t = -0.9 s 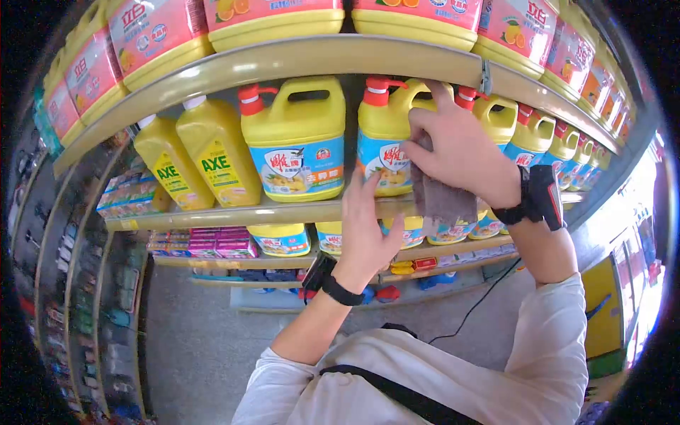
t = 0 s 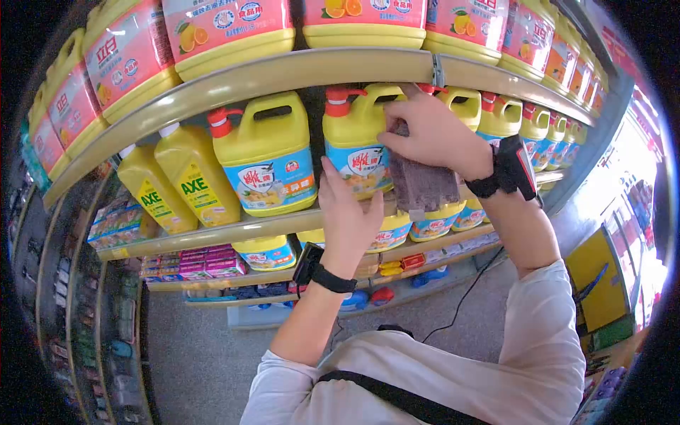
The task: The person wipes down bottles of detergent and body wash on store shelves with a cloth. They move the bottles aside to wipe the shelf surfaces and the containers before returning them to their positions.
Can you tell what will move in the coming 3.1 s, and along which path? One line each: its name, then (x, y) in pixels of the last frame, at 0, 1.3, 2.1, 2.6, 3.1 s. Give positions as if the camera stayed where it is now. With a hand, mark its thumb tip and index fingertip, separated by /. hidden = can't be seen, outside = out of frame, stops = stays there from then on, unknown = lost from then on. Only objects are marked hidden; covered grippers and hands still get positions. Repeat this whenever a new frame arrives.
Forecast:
gray-brown cleaning cloth: (423, 178) (329, 193) (337, 202) hidden hidden
yellow detergent jug with blue label and red pump: (361, 143) (378, 137) stops
yellow detergent jug with blue label and red pump: (267, 159) (259, 162) (280, 155) (275, 153) (280, 157)
left hand: (376, 193)/(324, 158) (276, 201)/(227, 183) (282, 215)/(230, 189) (284, 217)/(241, 186) (315, 339)/(302, 332)
right hand: (385, 140)/(397, 128) (281, 148)/(295, 138) (304, 149)/(316, 136) (317, 226)/(326, 212) (420, 386)/(420, 382)

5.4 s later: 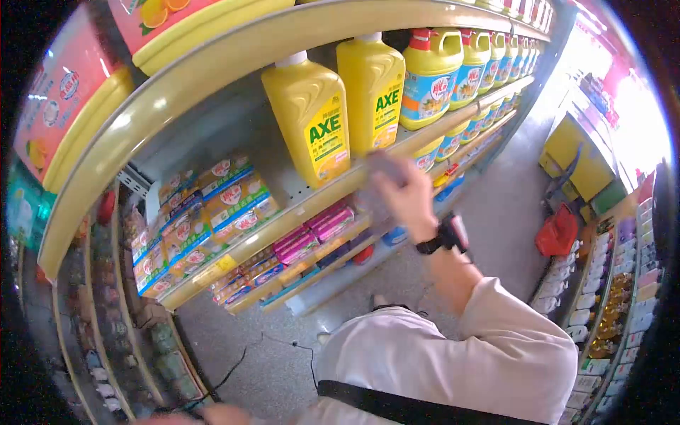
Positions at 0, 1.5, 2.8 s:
gray-brown cleaning cloth: (380, 189) (412, 169) (409, 172)
right hand: (376, 179)/(380, 157) (402, 161)/(393, 115) (400, 161)/(397, 117)

